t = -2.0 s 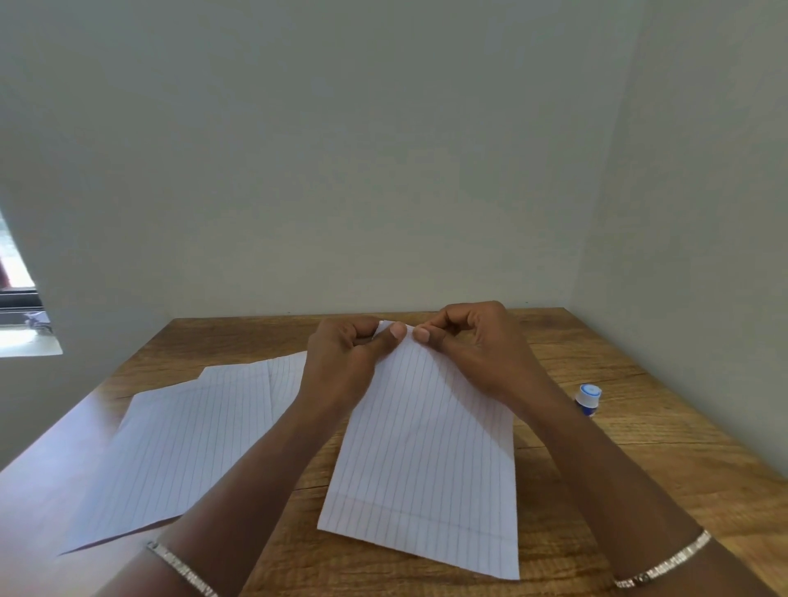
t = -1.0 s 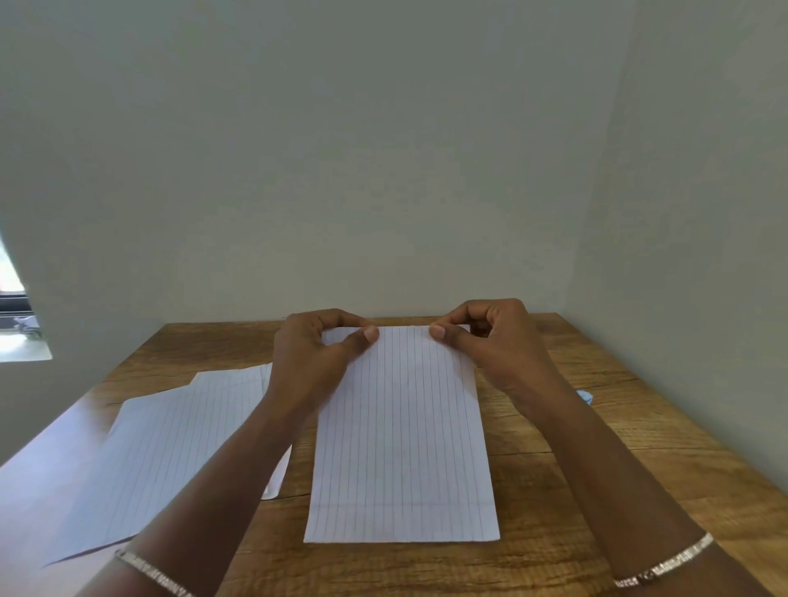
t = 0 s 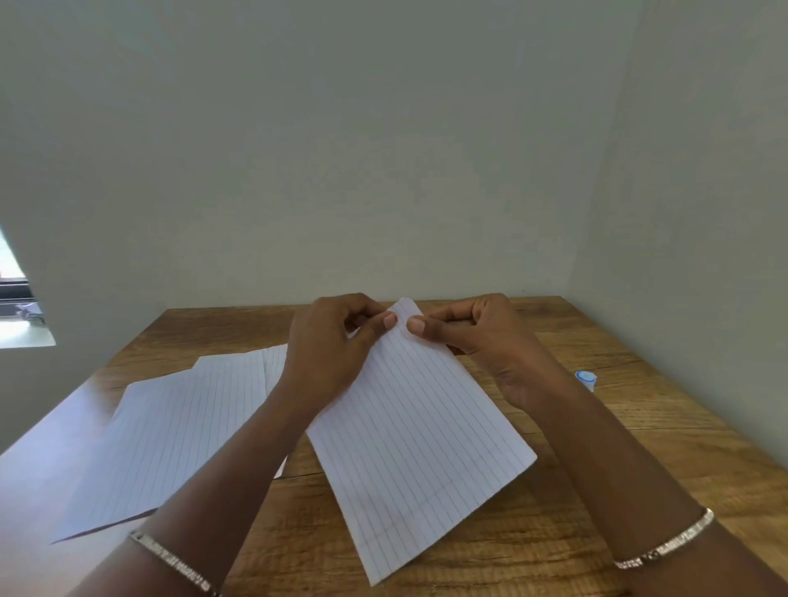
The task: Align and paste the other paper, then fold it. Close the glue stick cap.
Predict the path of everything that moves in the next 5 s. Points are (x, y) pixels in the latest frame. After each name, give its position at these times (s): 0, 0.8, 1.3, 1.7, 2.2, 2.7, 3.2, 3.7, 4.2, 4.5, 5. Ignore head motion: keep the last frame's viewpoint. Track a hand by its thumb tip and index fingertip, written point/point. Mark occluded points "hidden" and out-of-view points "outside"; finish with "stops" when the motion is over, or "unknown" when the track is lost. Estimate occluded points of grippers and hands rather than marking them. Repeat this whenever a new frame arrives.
lined paper sheet: (412, 433) (353, 380) (357, 350) (383, 339) (394, 423) (412, 449) (420, 454) stops
blue glue stick: (585, 385) (585, 385) (585, 385) (585, 385) (585, 385) (585, 385) (579, 404) (488, 349) (448, 344) (440, 344) (437, 336)
left hand: (391, 310)/(391, 314) (305, 278)/(309, 292) (288, 283)/(297, 292) (304, 278)/(321, 309) (327, 365)/(330, 384) (348, 388)/(335, 369) (376, 368)/(368, 367) (493, 326)/(505, 322) (459, 326)/(454, 327) (462, 331)/(435, 334) (447, 322)/(440, 323)
right hand: (413, 325)/(414, 327) (426, 340)/(426, 340) (419, 330)/(418, 321) (444, 309)/(445, 326) (463, 369)/(473, 366) (487, 387)/(507, 412) (552, 417)/(569, 397) (477, 357)/(468, 357) (460, 375)/(440, 369) (447, 376)/(444, 373) (462, 350)/(449, 351)

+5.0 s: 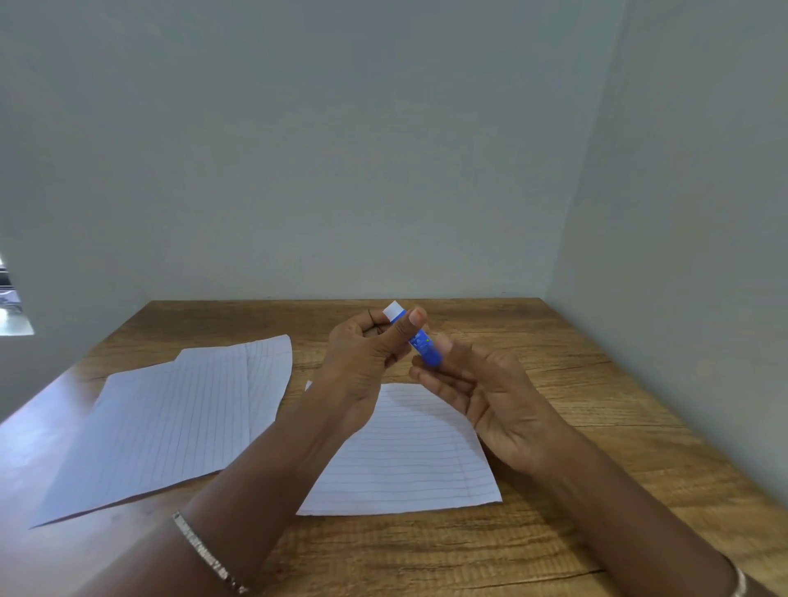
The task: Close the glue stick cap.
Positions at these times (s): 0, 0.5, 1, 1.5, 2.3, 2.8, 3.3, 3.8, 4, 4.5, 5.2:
blue glue stick: (414, 335) (418, 336) (415, 332) (417, 335) (422, 340) (425, 344) (421, 346) (427, 355) (427, 356) (430, 356) (424, 326)
left hand: (424, 321)/(419, 322) (425, 323)/(418, 321) (417, 320)/(415, 320) (418, 323)/(415, 320) (425, 329)/(420, 326) (433, 336)/(419, 331) (440, 342)/(416, 333) (461, 355)/(416, 339) (459, 352)/(413, 345) (455, 348)/(423, 340) (427, 325)/(437, 319)
right hand: (437, 348)/(426, 349) (445, 337)/(423, 359) (449, 332)/(423, 357) (442, 341)/(427, 356) (439, 373)/(435, 353) (438, 375)/(453, 365) (429, 379)/(424, 365) (415, 394)/(424, 365) (420, 394)/(419, 368) (415, 395)/(445, 378) (455, 339)/(436, 350)

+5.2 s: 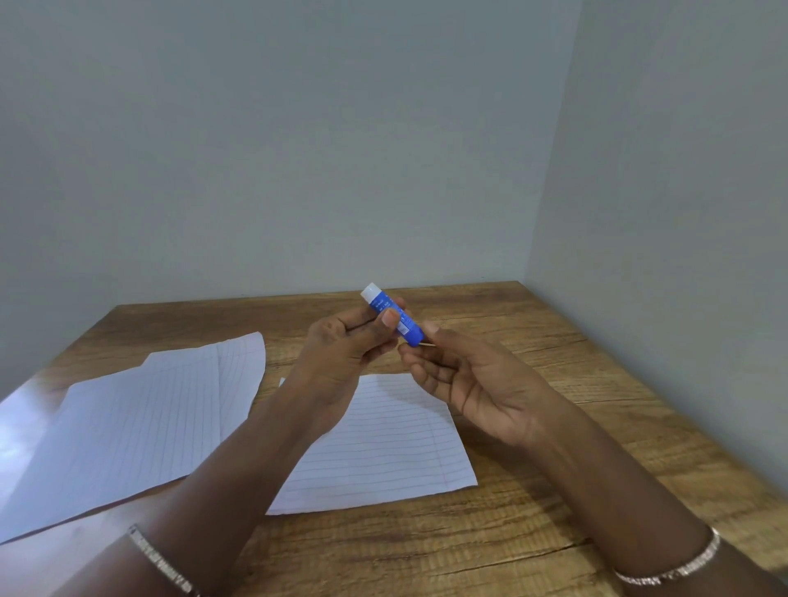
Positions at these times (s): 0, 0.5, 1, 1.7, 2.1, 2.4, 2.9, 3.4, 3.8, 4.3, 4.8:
blue glue stick: (393, 315) (394, 314) (395, 317) (394, 316) (403, 323) (402, 338) (413, 355) (416, 357) (420, 355) (424, 353) (477, 347)
yellow glue stick cap: hidden hidden hidden hidden (496, 384) (480, 363) (454, 329) (432, 324) (426, 323) (429, 320) (484, 321)
left hand: (395, 314)/(407, 308) (392, 313)/(407, 307) (394, 315)/(407, 308) (394, 313)/(407, 308) (408, 322)/(413, 312) (417, 337)/(412, 326) (432, 358)/(425, 342) (435, 346)/(434, 346) (426, 347)/(434, 356) (432, 352)/(431, 351) (406, 340)/(393, 347)
right hand: (425, 326)/(408, 339) (426, 318)/(410, 338) (424, 322)/(405, 334) (421, 330)/(415, 333) (464, 310)/(475, 325) (473, 383)/(494, 367) (453, 335)/(461, 322) (429, 358)/(431, 310) (415, 393)/(421, 308) (421, 344)/(422, 305) (471, 320)/(478, 336)

